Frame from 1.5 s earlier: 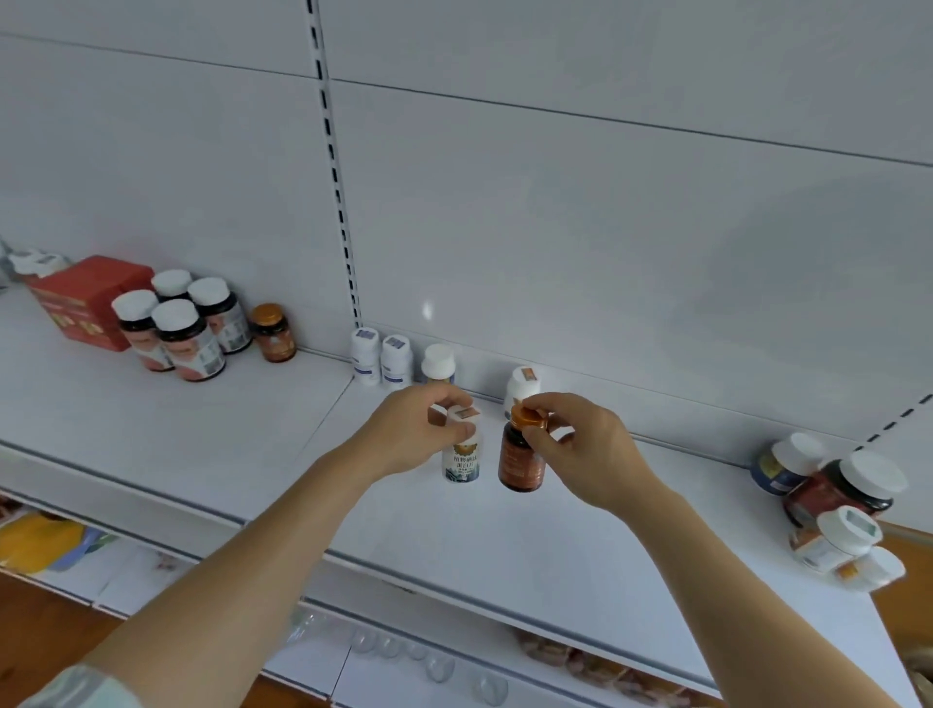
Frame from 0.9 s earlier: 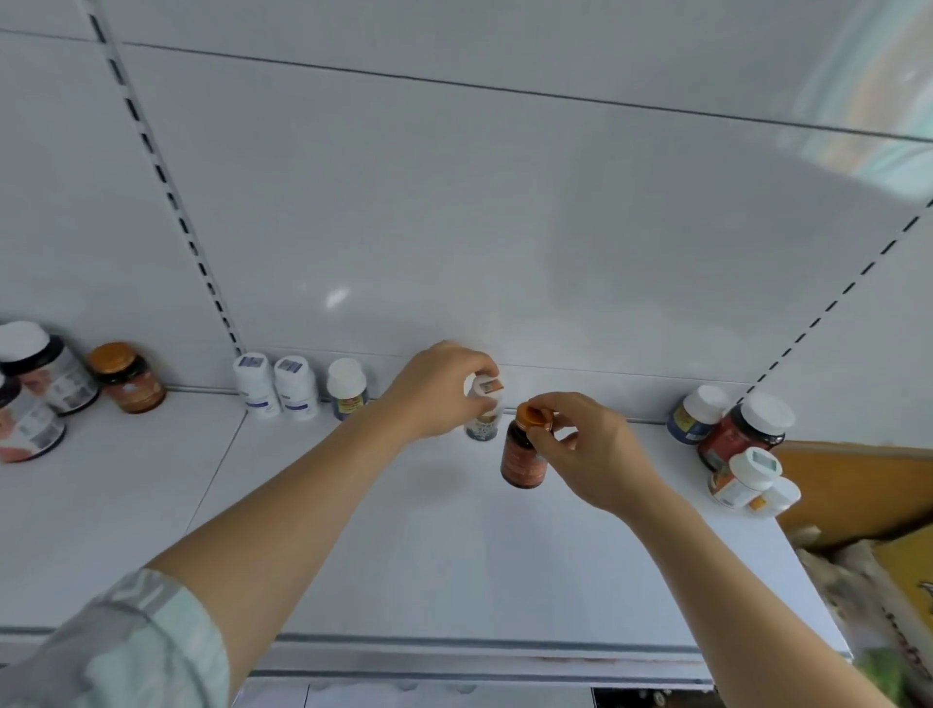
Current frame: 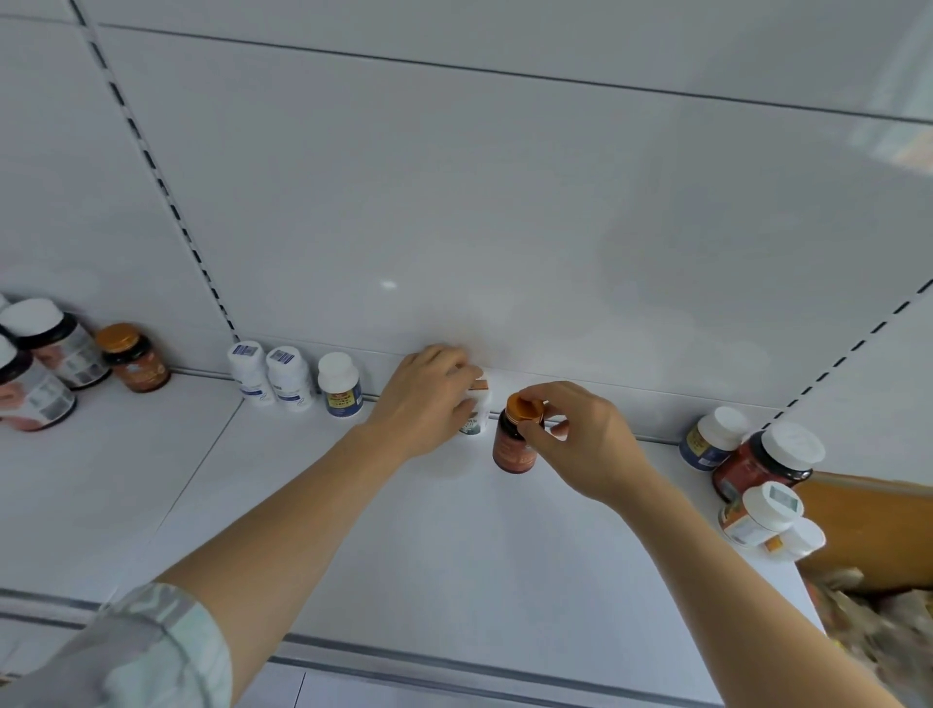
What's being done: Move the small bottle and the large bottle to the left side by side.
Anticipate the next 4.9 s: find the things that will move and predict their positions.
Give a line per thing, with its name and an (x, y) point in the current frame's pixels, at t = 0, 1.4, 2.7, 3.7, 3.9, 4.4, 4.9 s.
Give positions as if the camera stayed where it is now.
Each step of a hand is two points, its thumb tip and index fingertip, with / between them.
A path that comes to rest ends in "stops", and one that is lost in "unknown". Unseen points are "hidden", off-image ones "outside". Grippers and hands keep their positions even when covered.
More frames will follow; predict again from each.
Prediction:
amber bottle with orange cap: (516, 434) (163, 371) hidden hidden hidden hidden hidden
white bottle with orange and green label: (760, 514) (760, 514) (760, 514) (760, 514) (760, 514) (771, 516) (742, 544)
left hand: (462, 408)/(472, 382) (42, 379)/(49, 344) (92, 366)/(118, 337) (726, 646)/(732, 564) (774, 586)/(774, 530) (767, 518)/(787, 491) (787, 545)/(761, 513)
right hand: (530, 425)/(518, 404) (148, 360)/(160, 341) (191, 376)/(203, 346) outside/(857, 706) (864, 694)/(891, 635) (805, 551)/(798, 508) (788, 554)/(779, 514)

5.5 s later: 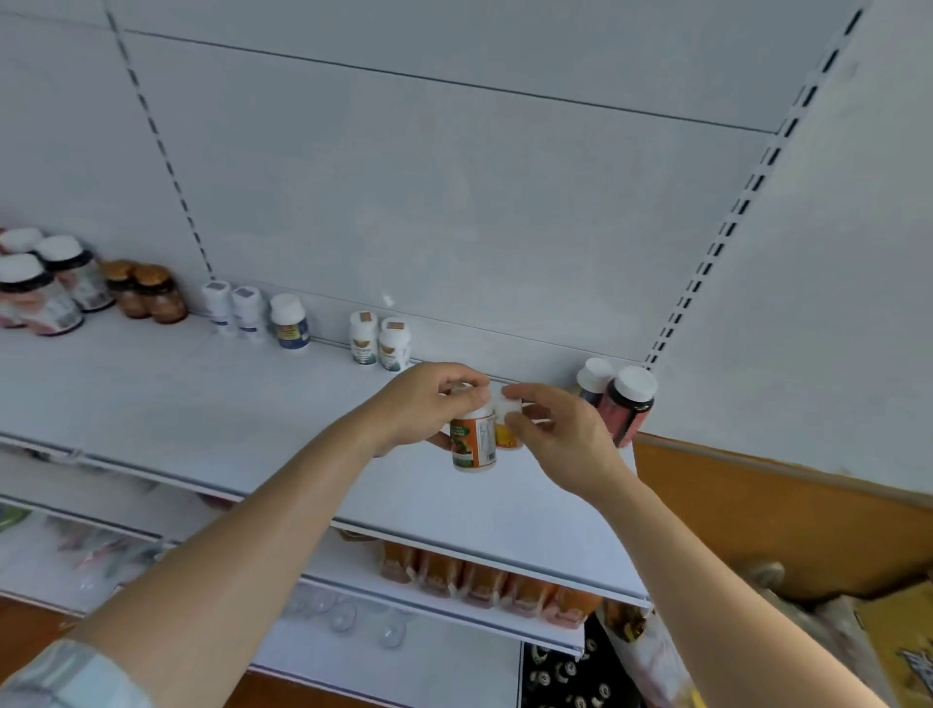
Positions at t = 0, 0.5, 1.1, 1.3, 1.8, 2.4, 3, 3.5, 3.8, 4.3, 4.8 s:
white bottle with orange and green label: (472, 434) (269, 422) (74, 355) outside outside outside outside outside outside stops
small white bottle with yellow label: (506, 423) (310, 416) (112, 340) (16, 328) outside outside outside outside outside outside outside
left hand: (485, 390)/(489, 380) (277, 374)/(300, 369) (78, 309)/(82, 310) outside outside outside outside outside outside outside outside
right hand: (513, 412)/(504, 392) (321, 405)/(314, 386) (114, 334)/(105, 316) (19, 324)/(3, 305) outside outside outside outside outside outside outside

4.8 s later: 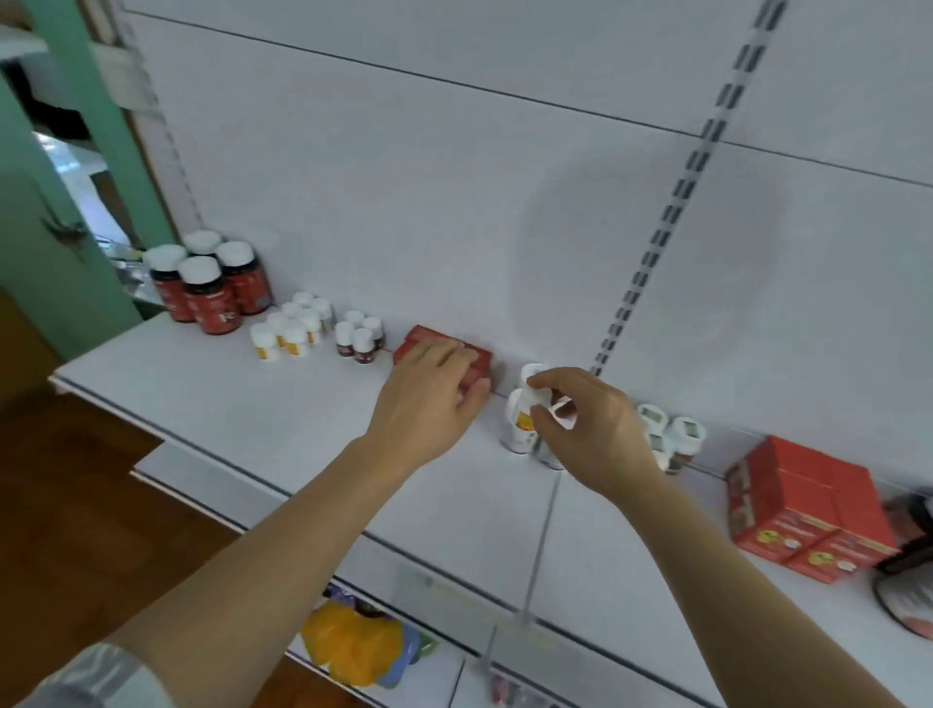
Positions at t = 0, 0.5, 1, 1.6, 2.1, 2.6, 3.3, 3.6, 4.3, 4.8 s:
small white bottle with yellow label: (531, 409) (265, 358) (234, 322) (230, 324) (229, 328) (228, 333) hidden hidden hidden hidden
left hand: (479, 381)/(468, 364) (268, 359)/(266, 340) (231, 329)/(233, 310) (220, 329)/(235, 309) (256, 325)/(267, 306) (399, 431)/(428, 391) outside outside outside outside
right hand: (540, 410)/(530, 387) (313, 369)/(308, 344) (278, 351)/(269, 335) (287, 358)/(281, 342) (285, 353)/(310, 332) (402, 474)/(482, 466) outside unknown

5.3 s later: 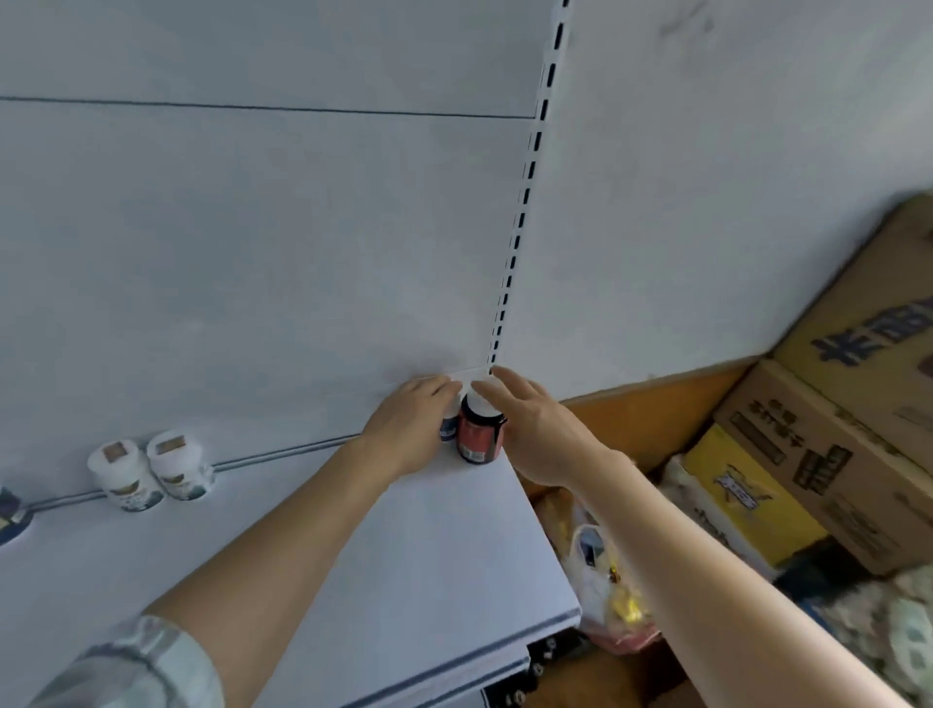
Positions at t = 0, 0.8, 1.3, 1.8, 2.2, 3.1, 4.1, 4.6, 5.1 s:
blue-labelled bottle with white cap: (449, 419) (429, 425) (407, 447) (334, 492) (122, 663) (17, 512) (26, 508) stops
large red Fe bottle with white cap: (480, 428) (487, 430) (461, 439) (402, 470) (250, 584) (114, 538) (81, 520) outside outside
left hand: (426, 417)/(455, 377) (430, 407)/(427, 383) (412, 414)/(395, 393) (342, 454)/(325, 429) (115, 622)/(112, 574) (18, 497)/(20, 458) outside outside unknown
right hand: (512, 423)/(475, 375) (503, 408)/(478, 373) (456, 412)/(451, 380) (380, 439)/(373, 413) (195, 593)/(198, 532) (37, 547)/(29, 496) outside outside unknown

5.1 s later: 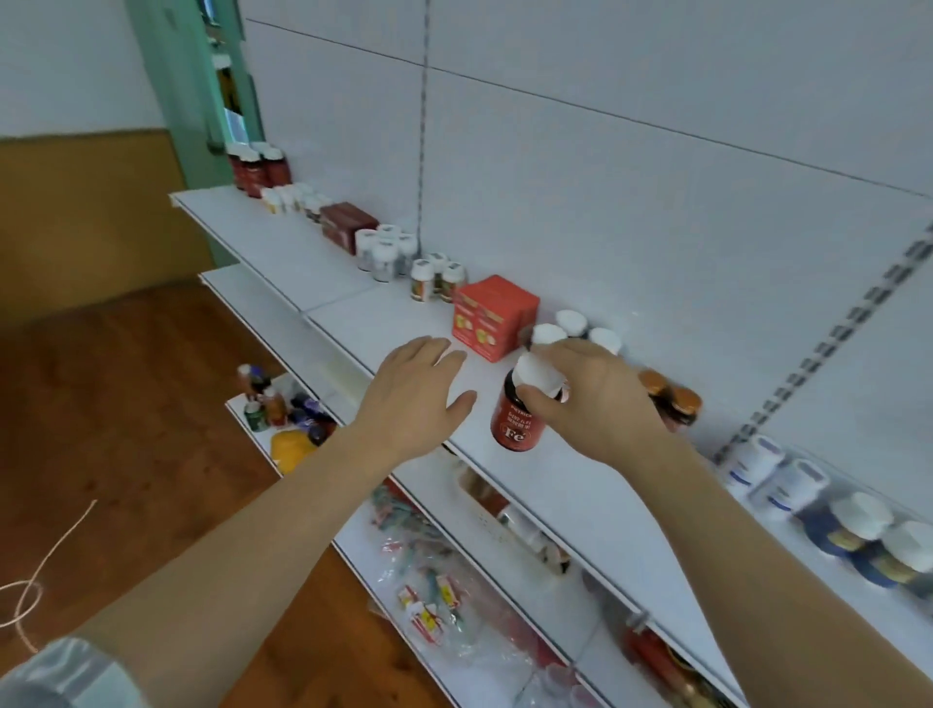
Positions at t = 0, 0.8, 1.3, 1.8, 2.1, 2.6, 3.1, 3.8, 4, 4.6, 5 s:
large red Fe bottle with white cap: (523, 404) (312, 237) (228, 191) (220, 180) (228, 185) (237, 187) (228, 179) (228, 180) (228, 180) (224, 175) (231, 182)
left hand: (474, 388)/(459, 350) (268, 229)/(262, 209) (177, 175)/(178, 162) (178, 155)/(182, 148) (192, 148)/(204, 141) (206, 143)/(223, 140) (223, 135)/(236, 139) (244, 147)/(263, 141) (244, 146)/(262, 141) (201, 143)/(233, 129) (207, 160)/(234, 139)
right hand: (525, 383)/(532, 353) (290, 205)/(300, 191) (198, 159)/(212, 150) (194, 151)/(206, 144) (204, 158)/(214, 151) (213, 158)/(223, 153) (209, 140)/(224, 142) (246, 172)/(271, 152) (246, 172)/(271, 152) (220, 156)/(236, 143) (210, 161)/(224, 151)

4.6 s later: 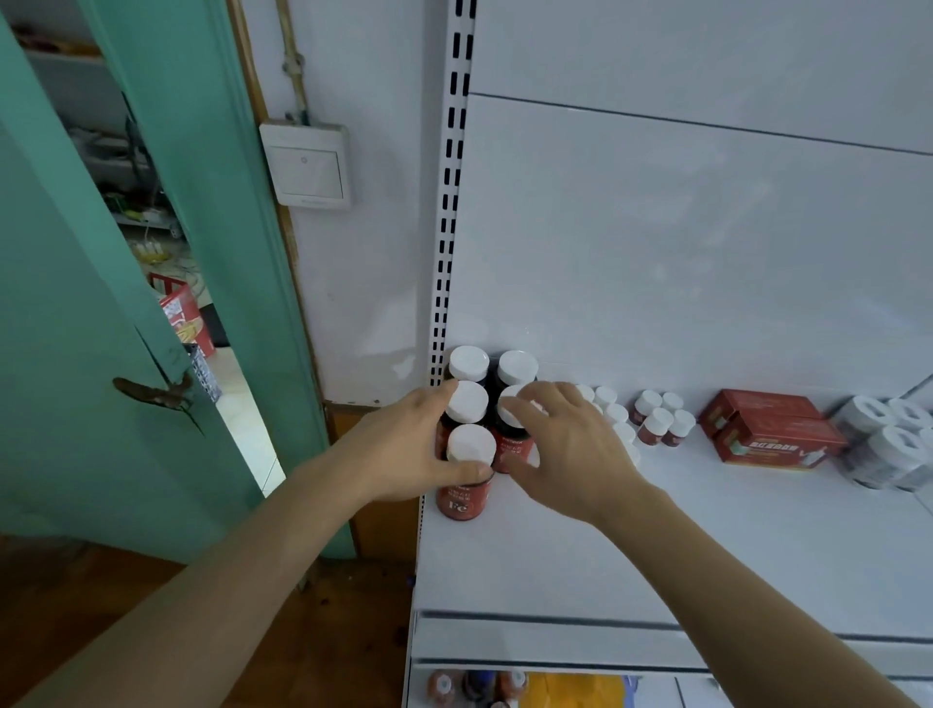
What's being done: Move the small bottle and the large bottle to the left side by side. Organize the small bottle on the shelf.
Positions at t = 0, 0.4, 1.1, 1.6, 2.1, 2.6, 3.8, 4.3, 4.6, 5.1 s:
left hand: (491, 465)/(466, 372) (469, 481)/(467, 390) (479, 468)/(464, 374) (625, 439)/(622, 375) (604, 461)/(596, 418) (598, 459)/(595, 422) (589, 401)/(587, 387) (589, 403)/(588, 390) (590, 404)/(587, 388) (600, 437)/(596, 422)
right hand: (510, 456)/(505, 402) (486, 481)/(482, 432) (506, 470)/(506, 429) (627, 451)/(629, 407) (629, 472)/(626, 433) (622, 469)/(618, 426) (618, 403)/(602, 396) (620, 400)/(604, 393) (637, 401)/(620, 394) (634, 449)/(623, 441)

